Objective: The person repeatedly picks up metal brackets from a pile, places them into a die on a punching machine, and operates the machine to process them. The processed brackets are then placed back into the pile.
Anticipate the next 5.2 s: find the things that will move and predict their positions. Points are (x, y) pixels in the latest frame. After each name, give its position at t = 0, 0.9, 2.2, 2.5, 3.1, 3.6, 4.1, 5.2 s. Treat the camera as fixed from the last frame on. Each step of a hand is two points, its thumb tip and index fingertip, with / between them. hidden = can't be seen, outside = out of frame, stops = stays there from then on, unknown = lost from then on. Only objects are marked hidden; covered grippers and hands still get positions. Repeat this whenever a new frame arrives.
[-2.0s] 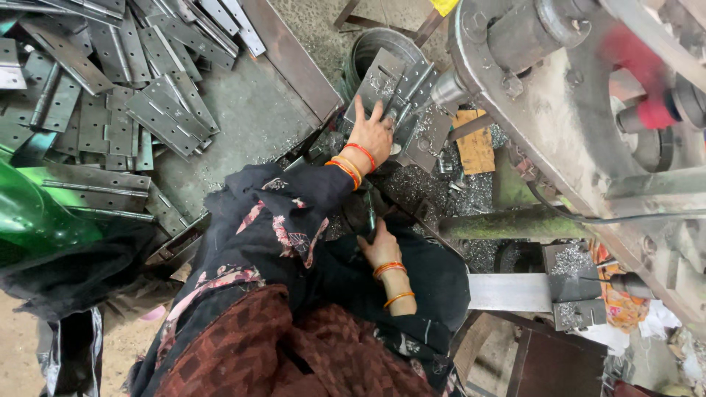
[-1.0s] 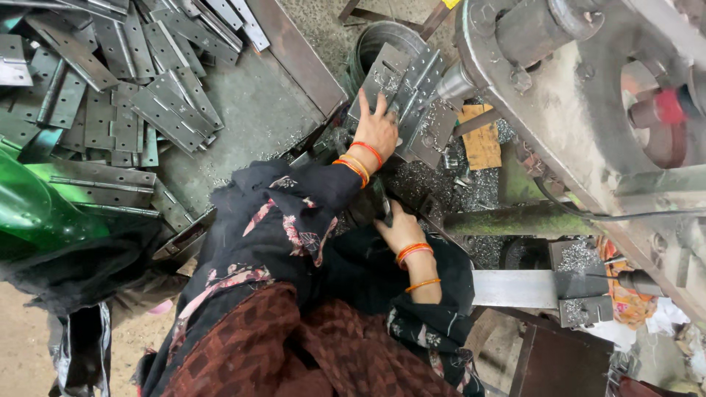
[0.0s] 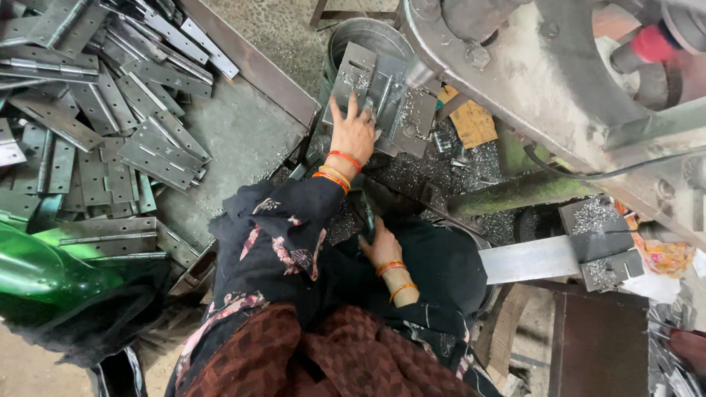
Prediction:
steel butt hinge: (383, 99) (396, 89) (377, 122) (379, 111) (376, 123) (377, 123) (385, 138) (380, 120)
bent metal machine lever with dark grip: (368, 223) (374, 218) (372, 208) (372, 210) (371, 211) (372, 211) (378, 209) (378, 211)
left hand: (377, 134)/(370, 122) (384, 127)/(379, 117) (365, 167)/(361, 156) (369, 155)/(369, 142) (362, 160)/(361, 153) (365, 154)/(362, 146) (366, 124)/(363, 120) (369, 150)/(367, 137)
right hand: (360, 241)/(376, 219) (366, 233)/(384, 210) (367, 225)/(381, 207) (367, 228)/(382, 206) (366, 229)/(381, 205) (366, 229)/(380, 205) (399, 182)/(412, 163) (374, 222)/(388, 195)

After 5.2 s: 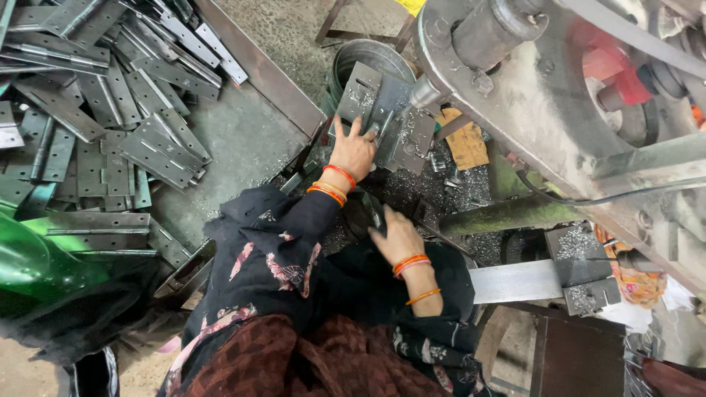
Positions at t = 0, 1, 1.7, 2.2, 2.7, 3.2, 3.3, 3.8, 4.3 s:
steel butt hinge: (383, 130) (384, 121) (390, 108) (390, 102) (396, 91) hidden hidden hidden hidden
steel butt hinge: (168, 147) (168, 147) (168, 147) (168, 147) (168, 147) (152, 165) (158, 163) (180, 149) (231, 155)
bent metal machine lever with dark grip: (376, 218) (361, 238) (362, 236) (373, 223) (373, 228) (377, 217) (378, 218) (374, 225) (378, 233)
left hand: (370, 158)/(369, 146) (375, 144)/(368, 139) (384, 135)/(378, 130) (384, 139)/(374, 130) (389, 132)/(383, 117) (223, 173)/(196, 157) (205, 183)/(168, 176) (199, 170)/(152, 164) (224, 155)/(190, 132)
right hand: (372, 230)/(387, 204) (352, 250)/(368, 229) (353, 247)/(371, 225) (367, 238)/(382, 215) (362, 240)/(379, 220) (377, 232)/(378, 212) (378, 235)/(378, 214) (369, 240)/(374, 215) (371, 248)/(377, 224)

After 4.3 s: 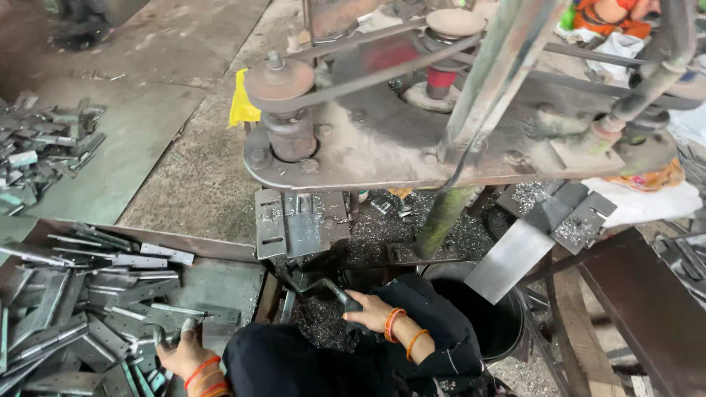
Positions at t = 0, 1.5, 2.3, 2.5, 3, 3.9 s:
steel butt hinge: (176, 323) (289, 236) (285, 222) (278, 218) (268, 219) (264, 218)
bent metal machine lever with dark grip: (347, 301) (344, 299) (347, 305) (352, 320) (340, 304) (349, 314)
left hand: (191, 323)/(159, 322) (303, 265)/(306, 258) (299, 256)/(304, 251) (301, 254)/(302, 242) (300, 240)/(299, 240) (303, 239)/(301, 235)
right hand: (346, 318)/(345, 293) (348, 321)/(350, 289) (349, 329)/(353, 293) (349, 334)/(354, 303) (345, 324)/(349, 295) (349, 332)/(355, 305)

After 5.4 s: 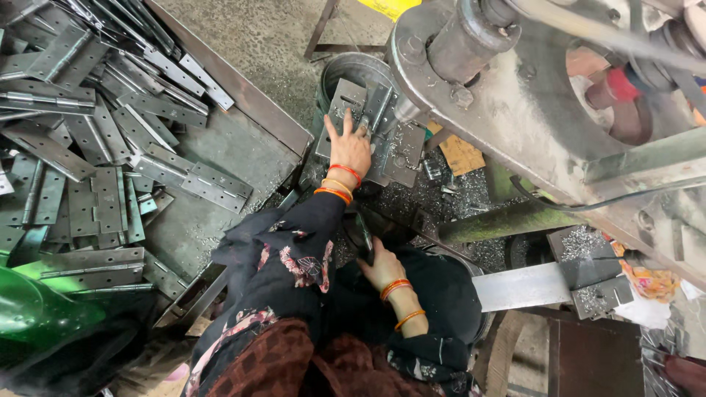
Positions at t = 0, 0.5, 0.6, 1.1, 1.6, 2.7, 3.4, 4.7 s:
steel butt hinge: (381, 112) (381, 103) (380, 106) (367, 147) (370, 149) (367, 154) (371, 146) (378, 119)
left hand: (368, 142)/(364, 135) (369, 140)/(364, 135) (368, 139)/(364, 131) (356, 184)/(347, 181) (359, 176)/(357, 168) (359, 187)/(356, 163) (356, 171)/(356, 162) (375, 158)/(367, 146)
right hand: (360, 260)/(374, 233) (351, 264)/(366, 244) (353, 262)/(368, 240) (360, 247)/(374, 227) (363, 247)/(377, 225) (371, 199)/(371, 178) (358, 264)/(375, 239) (360, 263)/(375, 241)

